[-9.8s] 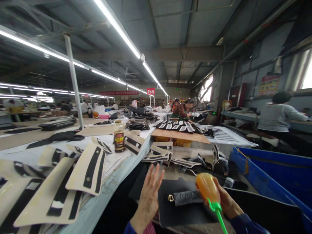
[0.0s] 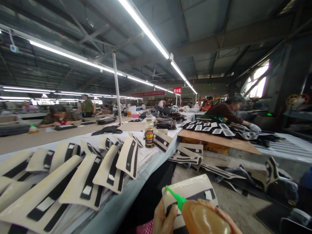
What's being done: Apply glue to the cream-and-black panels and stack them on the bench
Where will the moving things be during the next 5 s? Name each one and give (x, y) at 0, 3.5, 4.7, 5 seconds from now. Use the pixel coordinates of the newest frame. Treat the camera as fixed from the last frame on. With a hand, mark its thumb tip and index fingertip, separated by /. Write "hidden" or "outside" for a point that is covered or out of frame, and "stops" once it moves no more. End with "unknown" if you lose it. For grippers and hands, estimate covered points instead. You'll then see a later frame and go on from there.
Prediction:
orange glue bottle with green nozzle: hidden (229, 195) (194, 158) (201, 168)
cream panel with black stripes: (190, 198) (191, 192) (183, 187) (182, 188)
left hand: (175, 202)/(174, 193) (178, 186)/(178, 180) (173, 187)/(172, 184) (172, 187)/(172, 183)

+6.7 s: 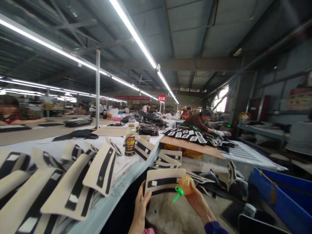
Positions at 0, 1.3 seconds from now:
orange glue bottle with green nozzle: (186, 186) (234, 191)
left hand: (150, 188)/(145, 181) (161, 194)/(160, 193)
right hand: (189, 179)/(183, 178) (240, 186)/(229, 182)

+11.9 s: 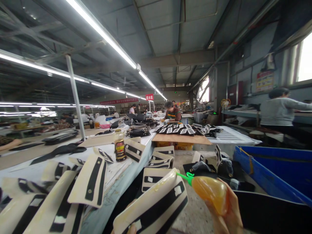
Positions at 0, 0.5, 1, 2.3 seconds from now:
orange glue bottle with green nozzle: (211, 192) (213, 189) (204, 192) (198, 157)
cream panel with black stripes: hidden (162, 205) (170, 187) (160, 180)
right hand: (206, 194)/(220, 180) (221, 184)/(198, 182) (210, 185)/(199, 184) (200, 155)/(200, 156)

